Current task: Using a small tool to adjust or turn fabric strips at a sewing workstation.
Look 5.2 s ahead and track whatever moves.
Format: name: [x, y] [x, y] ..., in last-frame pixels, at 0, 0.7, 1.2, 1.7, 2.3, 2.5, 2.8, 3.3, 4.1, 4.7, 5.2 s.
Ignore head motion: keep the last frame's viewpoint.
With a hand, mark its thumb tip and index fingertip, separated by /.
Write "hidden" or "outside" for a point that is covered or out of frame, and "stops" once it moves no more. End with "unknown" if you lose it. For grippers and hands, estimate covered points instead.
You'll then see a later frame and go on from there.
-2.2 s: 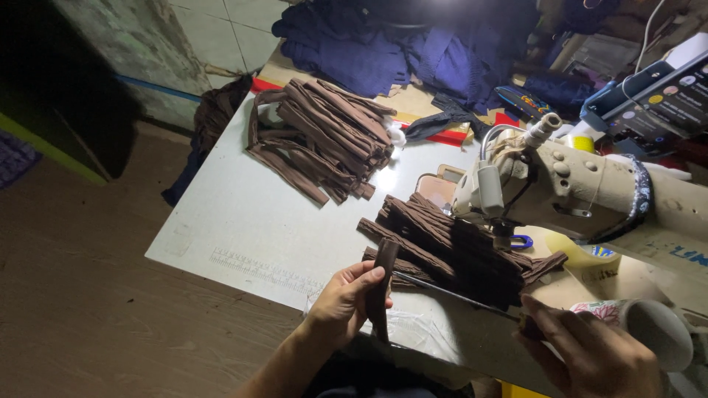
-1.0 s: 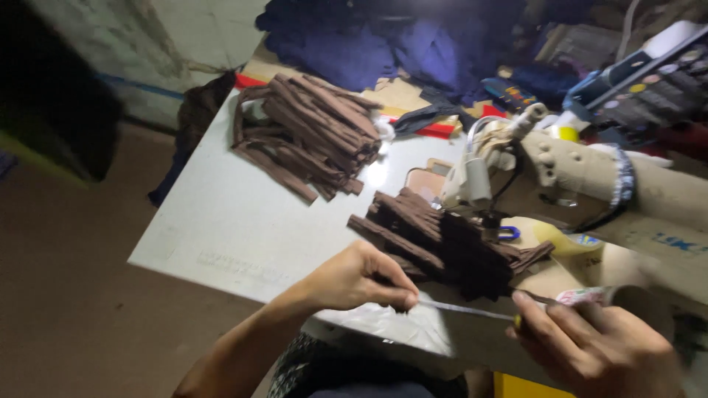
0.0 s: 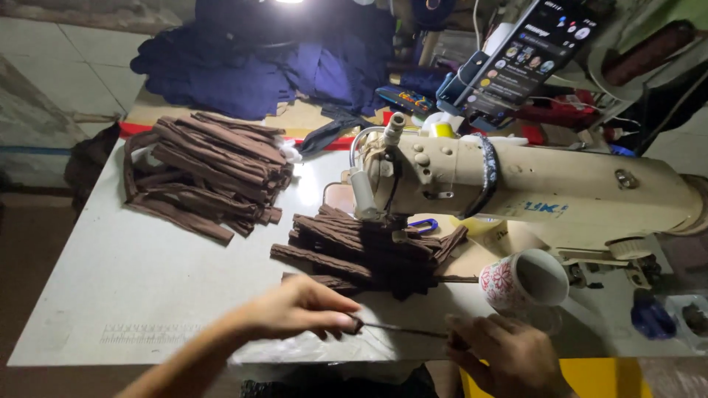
yellow and black screwdriver: [436, 335] [382, 316] [355, 319] [350, 314] [346, 326] [356, 310] [357, 321] [355, 329] [424, 338] [455, 364] [425, 281]
brown fabric strip: [345, 323] [321, 255] [302, 251] [333, 259] [286, 249] [334, 270] [334, 281] [314, 295] [390, 364] [379, 391] [344, 225]
left hand: [351, 328]/[365, 318] [319, 277]/[313, 283] [276, 248]/[310, 262] [327, 282]/[342, 299] [270, 260]/[306, 260] [329, 284]/[365, 300] [338, 304]/[358, 309] [293, 292]/[318, 309] [363, 372]/[352, 388] outside/[388, 370] [291, 244]/[297, 224]
right hand: [450, 350]/[448, 321] [390, 341]/[391, 317] [366, 342]/[362, 316] [361, 333]/[345, 318] [361, 344]/[344, 335] [371, 336]/[355, 325] [372, 338]/[349, 324] [364, 354]/[362, 324] [384, 374]/[390, 361] [418, 378]/[426, 379] [405, 301]/[421, 289]

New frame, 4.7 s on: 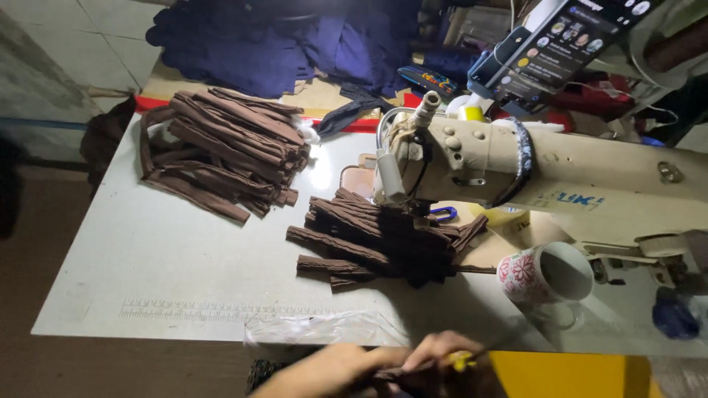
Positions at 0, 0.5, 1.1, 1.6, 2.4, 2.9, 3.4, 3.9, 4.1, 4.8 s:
yellow and black screwdriver: [476, 355] [445, 270] [396, 328] [397, 325] [399, 316] [406, 308] [404, 310] [430, 334] [446, 321] [453, 334]
brown fabric strip: [393, 376] [362, 210] [351, 208] stops
brown fabric strip: [199, 198] [199, 198] [227, 219] [262, 261] [281, 298] [287, 298] [288, 299] [304, 327] [328, 316] [356, 330]
left hand: [387, 388]/[408, 357] [311, 226]/[317, 206] [230, 217]/[233, 209] [258, 251]/[266, 245] [280, 281]/[288, 284] [287, 282]/[296, 289] [289, 285]/[298, 290] [323, 331]/[335, 324] [349, 324]/[358, 311] [381, 340]/[385, 335]
right hand: [438, 367]/[444, 368] [423, 289]/[441, 277] [399, 323]/[415, 331] unknown

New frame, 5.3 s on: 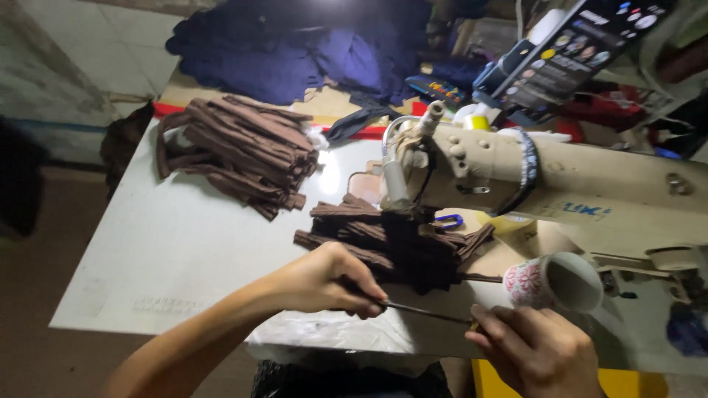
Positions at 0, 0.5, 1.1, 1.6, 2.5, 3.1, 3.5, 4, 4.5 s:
yellow and black screwdriver: [458, 321] [406, 307] [372, 320] [371, 311] [375, 313] [415, 332] [404, 311] [535, 306] [505, 288]
brown fabric strip: [360, 293] [333, 259] [336, 236] [333, 250] [338, 274] [322, 280] [371, 332] [454, 322] [394, 294]
left hand: [378, 317]/[387, 308] [309, 257]/[326, 269] [340, 262]/[364, 287] [340, 269]/[361, 294] [330, 271]/[360, 291] [314, 283]/[329, 297] [375, 335]/[372, 339] [305, 338]/[284, 351] [340, 309]/[345, 302]
right hand: [467, 332]/[472, 310] [416, 329]/[417, 306] [388, 348]/[380, 323] [387, 340]/[379, 311] [386, 339]/[381, 309] [392, 360]/[408, 357] [371, 351]/[373, 323] [473, 328]/[479, 318] [442, 309]/[457, 306]

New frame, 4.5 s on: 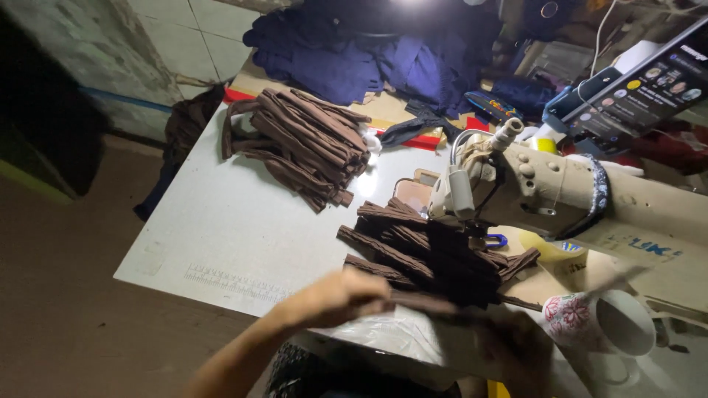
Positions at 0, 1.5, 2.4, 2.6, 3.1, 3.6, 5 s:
yellow and black screwdriver: [550, 318] [387, 272] [368, 280] [368, 280] [368, 280] [368, 280] [455, 321]
brown fabric strip: [431, 305] [397, 220] [397, 220] [397, 220] [397, 220] [397, 220] hidden
brown fabric strip: hidden [285, 250] [283, 249] [281, 249] [276, 249] [282, 250] [314, 284]
blue thread snips: [490, 241] [490, 241] [484, 241] [498, 241] [378, 302] [430, 290] [512, 275]
left hand: [384, 310]/[389, 303] [305, 291]/[321, 281] [323, 269]/[323, 268] [318, 269]/[318, 266] [320, 276]/[321, 276] [283, 263]/[286, 254] [318, 284]/[326, 276]
right hand: [479, 329]/[496, 327] [402, 302]/[401, 282] [490, 248]/[490, 236] [506, 253]/[507, 249] [394, 326]/[393, 293] [431, 304]/[437, 282] [466, 331]/[473, 307]

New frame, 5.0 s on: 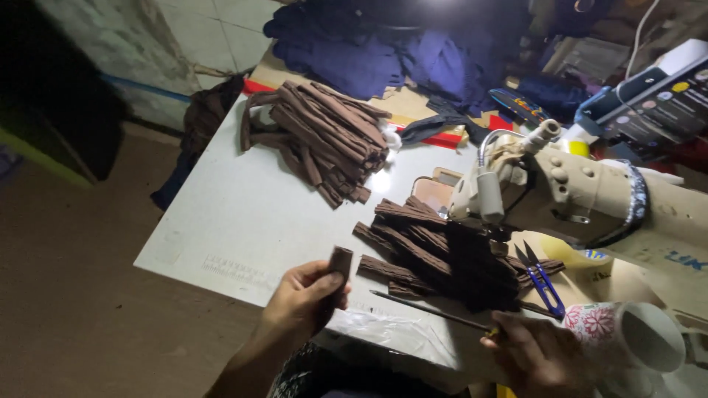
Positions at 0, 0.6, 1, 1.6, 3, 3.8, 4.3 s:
yellow and black screwdriver: [478, 326] [478, 323] [480, 322] [488, 342] [486, 339] [483, 332] [449, 315]
brown fabric strip: [334, 281] [344, 292] [350, 295] [365, 320] [385, 334] [396, 306] [401, 230]
left hand: [338, 281]/[346, 274] [350, 284]/[356, 283] [357, 289]/[361, 289] [371, 326]/[376, 325] [391, 335]/[397, 328] [404, 316]/[409, 307] [363, 241]/[371, 245]
right hand: [488, 337]/[496, 313] [493, 323]/[501, 307] [495, 325]/[503, 305] [501, 342]/[509, 318] [502, 339]/[506, 324] [491, 344]/[503, 319] [458, 355]/[458, 318]

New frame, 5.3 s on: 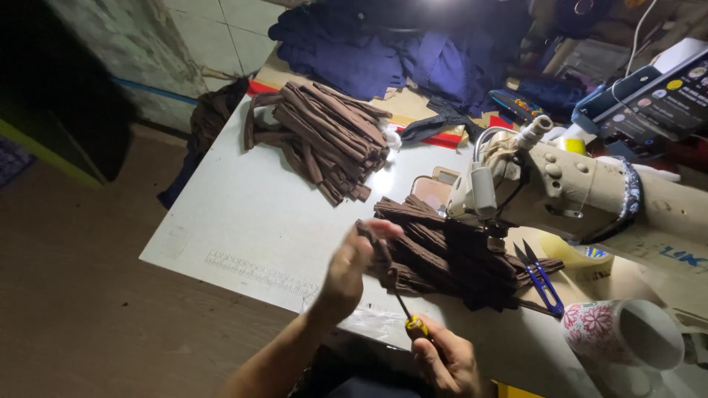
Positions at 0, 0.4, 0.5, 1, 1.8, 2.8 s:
yellow and black screwdriver: [408, 316] [406, 316] [405, 318] [421, 310] [415, 305] [495, 322]
brown fabric strip: [378, 252] [377, 255] [373, 257] [387, 254] [385, 251] [423, 331]
left hand: [378, 250]/[401, 253] [392, 281]/[407, 300] [378, 267]/[410, 274] [363, 271]/[357, 275] [393, 264]/[413, 283] [405, 333]/[413, 336]
right hand: [420, 341]/[410, 319] [416, 342]/[405, 316] [417, 345]/[405, 318] [428, 335]/[431, 305] [422, 333]/[424, 301] [434, 332]/[452, 332]

